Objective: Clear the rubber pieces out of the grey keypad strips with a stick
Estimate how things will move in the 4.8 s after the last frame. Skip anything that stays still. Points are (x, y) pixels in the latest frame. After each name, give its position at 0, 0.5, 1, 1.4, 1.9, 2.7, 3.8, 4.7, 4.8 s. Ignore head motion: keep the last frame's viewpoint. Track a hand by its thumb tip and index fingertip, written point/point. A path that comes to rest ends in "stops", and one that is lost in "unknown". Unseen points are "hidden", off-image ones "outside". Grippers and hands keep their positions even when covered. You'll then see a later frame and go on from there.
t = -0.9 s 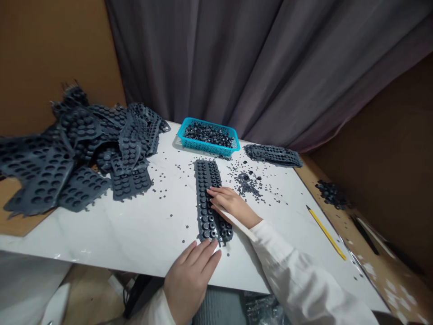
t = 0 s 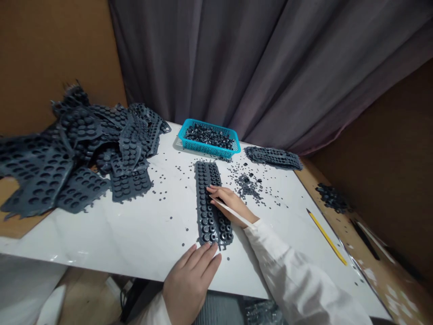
thin white stick: (235, 213) (236, 202) (235, 202) (235, 202) (236, 196) (236, 187) (230, 184) (249, 196) (253, 218)
left hand: (209, 268)/(222, 257) (209, 269)/(222, 257) (209, 267)/(222, 257) (207, 266)/(222, 257) (208, 267)/(222, 257) (209, 266)/(221, 255) (208, 267)/(221, 256) (199, 271)/(218, 258) (199, 273)/(215, 260)
right hand: (212, 200)/(210, 201) (218, 187)/(214, 185) (212, 194)/(211, 194) (211, 194)/(210, 194) (215, 183)/(213, 182) (215, 178)/(213, 177) (210, 179)/(208, 179) (223, 183)/(221, 182) (220, 208)/(217, 207)

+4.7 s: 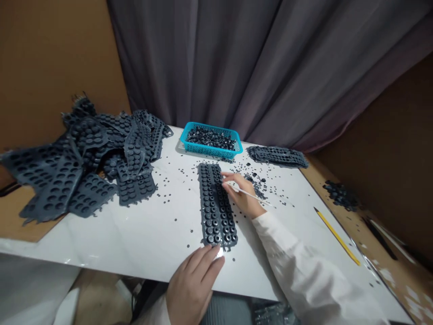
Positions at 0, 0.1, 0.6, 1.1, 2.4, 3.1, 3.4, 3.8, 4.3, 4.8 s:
thin white stick: (252, 196) (256, 218) (259, 288) (257, 302) (247, 253) (249, 263) (247, 241) (245, 244) (246, 234) (241, 237)
left hand: (205, 273)/(223, 259) (205, 274)/(220, 262) (206, 276)/(219, 262) (200, 275)/(219, 261) (198, 278)/(221, 261) (200, 275)/(221, 261) (198, 277)/(222, 261) (200, 273)/(221, 260) (199, 277)/(222, 261) (206, 271)/(221, 260)
right hand: (225, 184)/(223, 183) (223, 209)/(220, 208) (223, 260)/(219, 257) (221, 257)/(218, 254) (218, 237)/(216, 234) (216, 236)/(215, 235) (221, 220)/(218, 218) (215, 229)/(214, 226) (220, 213)/(216, 212) (213, 219)/(212, 219)

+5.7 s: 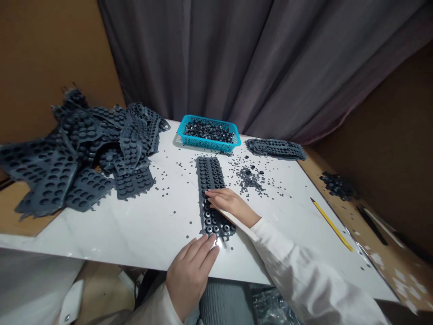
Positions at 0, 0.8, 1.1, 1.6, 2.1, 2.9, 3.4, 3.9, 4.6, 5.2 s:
thin white stick: (239, 224) (236, 214) (237, 213) (232, 205) (232, 195) (231, 188) (234, 180) (228, 183) (225, 182) (228, 174)
left hand: (208, 258)/(220, 249) (207, 259)/(220, 249) (205, 260)/(220, 249) (204, 260)/(220, 249) (200, 262)/(221, 248) (206, 259)/(220, 249) stops
right hand: (211, 206)/(208, 204) (211, 201)/(208, 200) (214, 189)/(211, 189) (210, 194)/(206, 192) (210, 188)/(209, 187) (210, 183)/(208, 183) (215, 168)/(212, 168) (207, 178)/(205, 177) (207, 175)/(205, 173) (209, 167)/(207, 166)

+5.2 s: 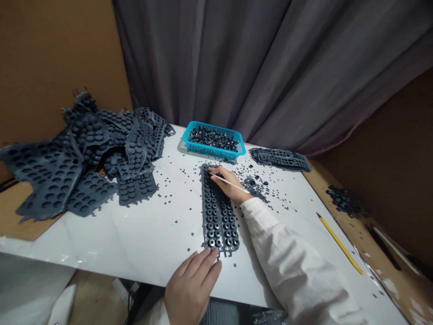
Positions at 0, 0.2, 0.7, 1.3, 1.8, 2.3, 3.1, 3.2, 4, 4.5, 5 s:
thin white stick: (232, 184) (232, 188) (233, 184) (231, 181) (228, 185) (227, 175) (224, 182) (226, 177) (223, 175) (243, 170) (274, 202)
left hand: (210, 277)/(222, 264) (210, 276)/(222, 264) (208, 276)/(222, 263) (211, 274)/(221, 264) (212, 274)/(221, 264) (212, 274)/(221, 264) (210, 275)/(221, 263) (211, 276)/(222, 264) (210, 276)/(221, 263) (210, 275)/(220, 264) (207, 291)/(221, 264)
right hand: (213, 176)/(211, 175) (211, 183)/(209, 182) (214, 171)/(211, 170) (211, 177)/(209, 176) (211, 174)/(209, 173) (210, 173)/(209, 172) (209, 172)/(206, 169) (211, 166)/(208, 164) (208, 168)/(207, 168) (227, 160)/(226, 157) (250, 187)/(250, 189)

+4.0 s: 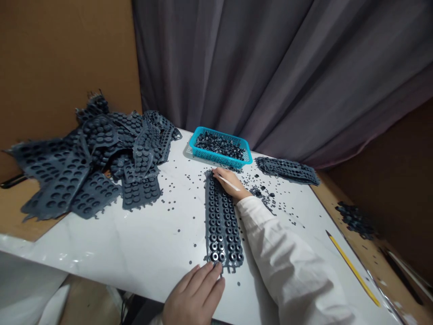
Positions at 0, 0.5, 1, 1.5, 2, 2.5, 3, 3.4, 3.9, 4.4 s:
thin white stick: (229, 183) (250, 180) (283, 217) (276, 243) (280, 251) (279, 255) (280, 262) (278, 261) (275, 254) (267, 234)
left hand: (213, 295)/(225, 281) (214, 294)/(224, 281) (209, 312)/(225, 282) (211, 255)/(213, 254) (214, 255)/(217, 253) (218, 249)/(222, 249) (221, 245)/(222, 245) (222, 242)/(221, 246) stops
right hand: (214, 176)/(212, 175) (234, 168)/(233, 165) (258, 199)/(257, 200) (244, 227)/(241, 225) (242, 234)/(242, 235) (241, 246)/(242, 248) (238, 253)/(240, 253) (239, 252)/(238, 250) (238, 248)/(237, 248) (236, 240)/(235, 240)

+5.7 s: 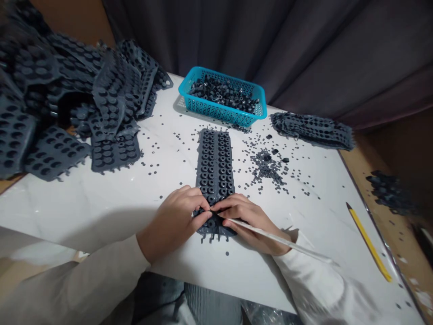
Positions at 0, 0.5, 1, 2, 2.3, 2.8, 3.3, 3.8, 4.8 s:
thin white stick: (276, 237) (277, 233) (280, 226) (280, 245) (280, 249) (279, 238) (280, 242) (281, 249) (285, 232)
right hand: (226, 224)/(222, 223) (228, 219)/(225, 217) (231, 223)/(229, 223) (224, 230)/(221, 227) (224, 231)/(221, 227) (226, 228)/(222, 225) (226, 231)/(222, 227) (225, 229)/(222, 229) (232, 216)/(229, 214)

